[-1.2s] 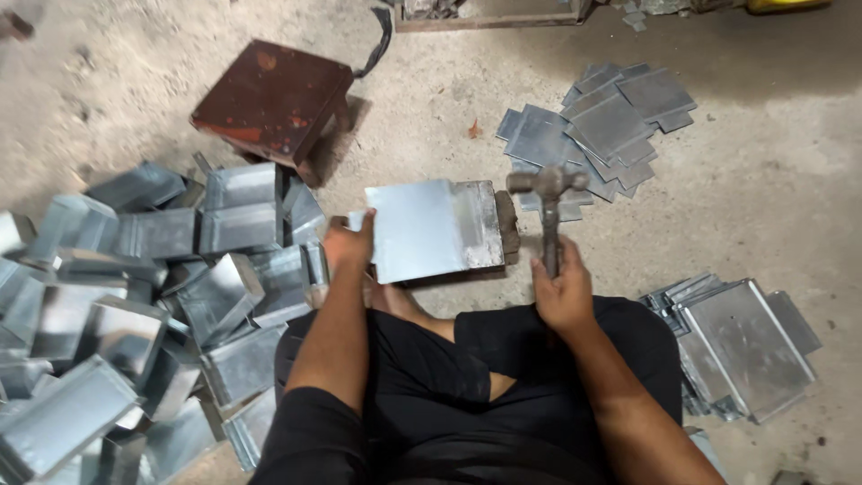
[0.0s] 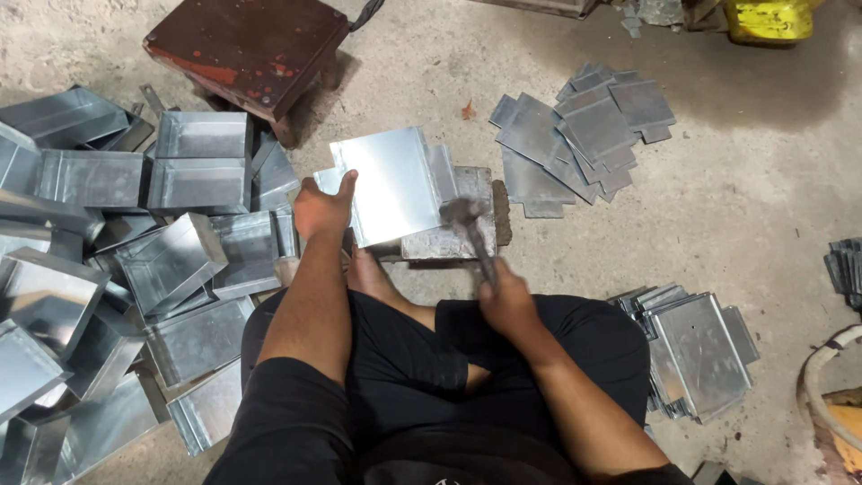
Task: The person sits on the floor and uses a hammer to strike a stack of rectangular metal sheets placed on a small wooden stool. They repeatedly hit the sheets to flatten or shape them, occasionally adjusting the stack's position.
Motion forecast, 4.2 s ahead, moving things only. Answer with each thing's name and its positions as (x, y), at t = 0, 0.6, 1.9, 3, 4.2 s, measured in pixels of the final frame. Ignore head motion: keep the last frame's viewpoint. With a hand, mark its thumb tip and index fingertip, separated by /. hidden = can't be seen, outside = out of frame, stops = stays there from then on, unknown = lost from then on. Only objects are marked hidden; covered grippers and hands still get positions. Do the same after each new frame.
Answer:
metal hammer: (475, 238) (486, 232) (507, 210) (464, 239) (528, 244)
flat silver metal sheet with tabs: (388, 186) (395, 197) (401, 197) (399, 204) (398, 210)
left hand: (357, 176)/(317, 191) (361, 179)/(324, 192) (364, 180)/(329, 195) (374, 186)/(324, 191) (373, 194)/(327, 197)
right hand: (485, 279)/(487, 265) (488, 261)/(490, 268) (525, 250)/(516, 275) (489, 261)/(493, 270) (504, 270)/(502, 271)

